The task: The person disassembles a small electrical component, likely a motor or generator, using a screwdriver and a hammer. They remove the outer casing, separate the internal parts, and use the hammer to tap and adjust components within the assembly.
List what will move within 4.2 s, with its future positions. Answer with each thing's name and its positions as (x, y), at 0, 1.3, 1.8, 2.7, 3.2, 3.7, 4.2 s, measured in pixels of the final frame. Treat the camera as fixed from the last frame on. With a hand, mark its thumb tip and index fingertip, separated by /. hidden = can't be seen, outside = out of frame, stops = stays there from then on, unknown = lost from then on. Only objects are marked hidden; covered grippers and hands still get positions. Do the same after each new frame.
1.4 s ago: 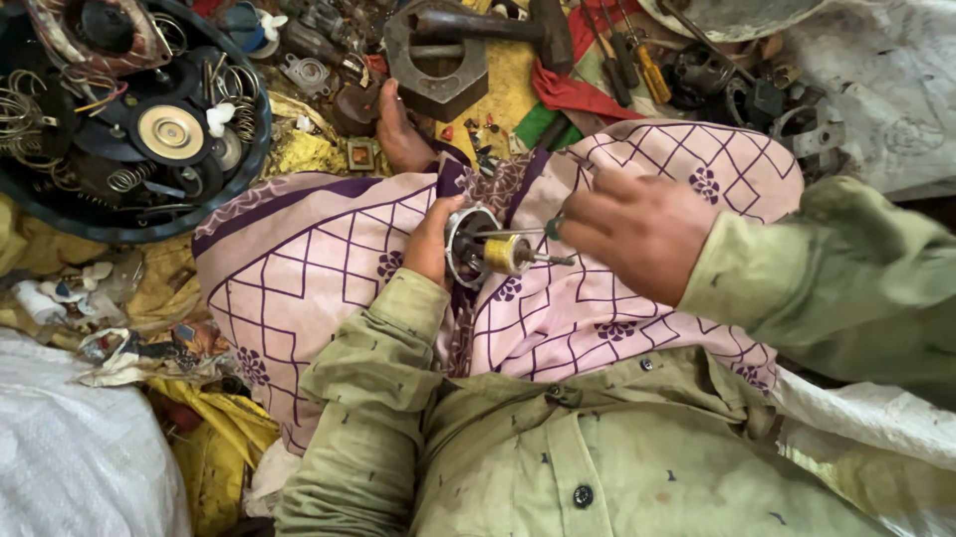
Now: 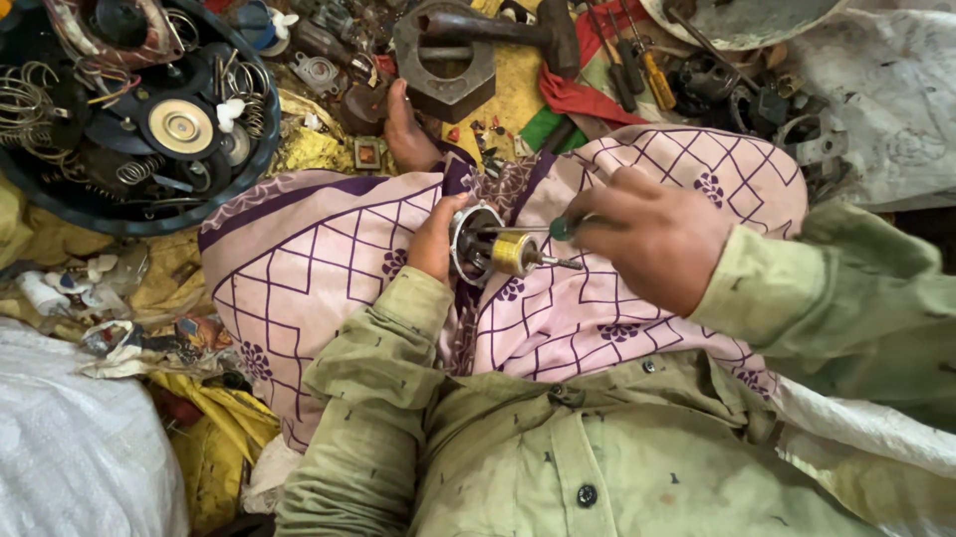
green-handled screwdriver: (550, 230) (704, 172) (873, 121) (715, 201) outside (895, 289) (672, 276)
round silver motor housing: (474, 245) (429, 88) (492, 188) (562, 274) (603, 356) (612, 304) (505, 232)
yellow motor rotor with shaft: (514, 252) (481, 87) (527, 140) (652, 293) (710, 409) (688, 333) (563, 282)
left hand: (455, 197)/(479, 202) (401, 55)/(409, 54) (452, 149)/(461, 85) (519, 299)/(518, 204) (562, 387)/(487, 259) (548, 300)/(608, 264) (465, 216)/(468, 187)
right hand: (594, 243)/(570, 235) (727, 200)/(743, 163) (826, 190)/(830, 166) (629, 312)/(637, 253) (745, 368)/(753, 348) (732, 335)/(748, 314) (597, 330)/(601, 319)

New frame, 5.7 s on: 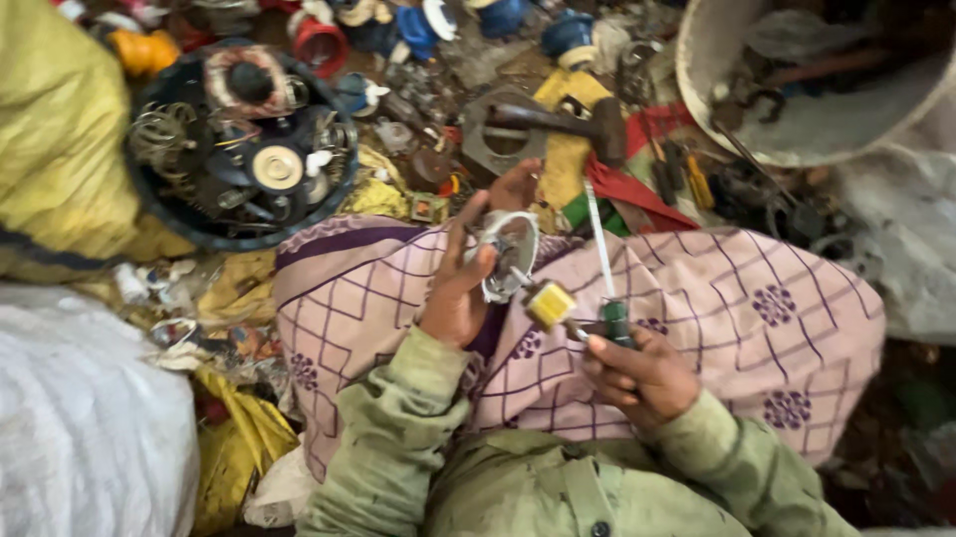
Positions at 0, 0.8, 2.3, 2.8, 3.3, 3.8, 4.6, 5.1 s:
green-handled screwdriver: (608, 280) (355, 175) (593, 199) (545, 198) (549, 193) (547, 194) (557, 187) (557, 189)
round silver motor housing: (506, 254) hidden (465, 150) (475, 136) (491, 137) (491, 139) (499, 137) (503, 140)
yellow motor rotor with shaft: (550, 306) (380, 225) (235, 135) stops
left hand: (482, 253)/(479, 195) (416, 235)/(441, 225) (408, 109)/(465, 92) (447, 96)/(488, 97) (467, 96)/(504, 101) (476, 104)/(502, 107) (493, 107)/(512, 114) (509, 120)/(521, 119)
right hand: (599, 345)/(597, 350) (370, 240)/(377, 238) (610, 239)/(614, 202) (574, 210)/(557, 204) (576, 204)/(556, 201) (576, 206)/(557, 204) (578, 209)/(585, 194) (572, 203)/(581, 199)

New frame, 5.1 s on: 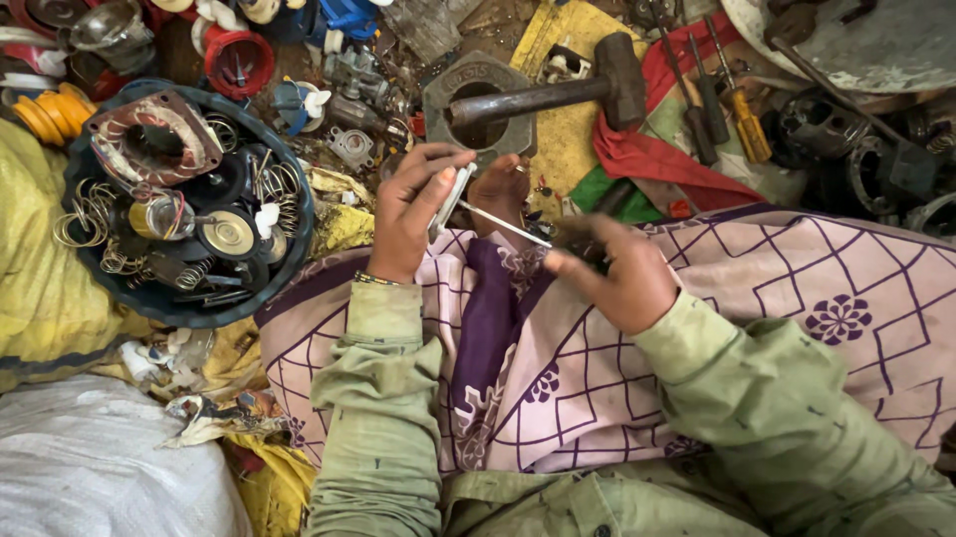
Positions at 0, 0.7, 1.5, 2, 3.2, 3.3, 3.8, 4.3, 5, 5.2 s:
green-handled screwdriver: (535, 239) (555, 183) (614, 192) (565, 202) (570, 199) (574, 196) (569, 188) (563, 190) (554, 207) (529, 220)
round silver motor housing: (450, 198) (385, 170) (520, 222) (546, 242) (549, 242) (545, 237) (544, 235) (544, 240) stops
left hand: (450, 175)/(469, 159) (374, 154)/(365, 128) (435, 185)/(498, 152) (487, 193)/(547, 178) (503, 184)/(542, 171) (495, 188)/(521, 168) (492, 181)/(510, 162) (501, 181)/(514, 160) (506, 182)/(539, 173) (499, 183)/(517, 168)
right hand: (556, 261)/(571, 244) (578, 231)/(582, 193) (544, 236)/(566, 230) (547, 235)/(550, 217) (548, 233)/(553, 217) (546, 236)/(553, 217) (540, 228)/(552, 211) (544, 227)/(551, 213) (549, 240)/(552, 222) (546, 244)/(544, 223)

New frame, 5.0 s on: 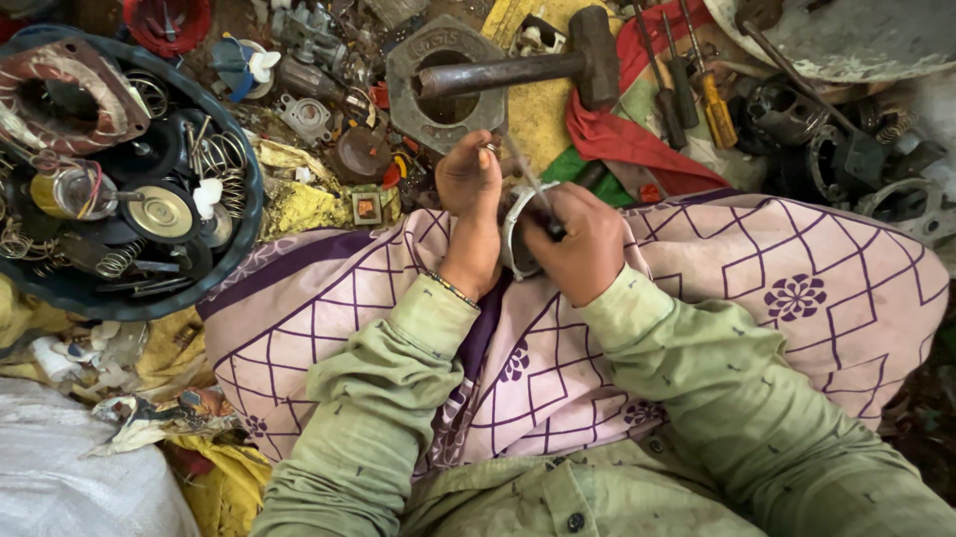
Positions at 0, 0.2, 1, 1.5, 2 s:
green-handled screwdriver: (535, 188) (509, 201) (593, 157) (571, 174) (544, 236)
round silver motor housing: (524, 228) (520, 228) (366, 127) (407, 167) (481, 181)
left hand: (483, 160)/(516, 151) (475, 160)/(493, 145) (396, 143)/(323, 81) (309, 113)/(433, 118) (420, 134)/(482, 122)
right hand: (529, 222)/(533, 204) (527, 227)/(526, 204) (543, 195)/(549, 184) (527, 207)/(530, 203) (504, 253)/(518, 205)

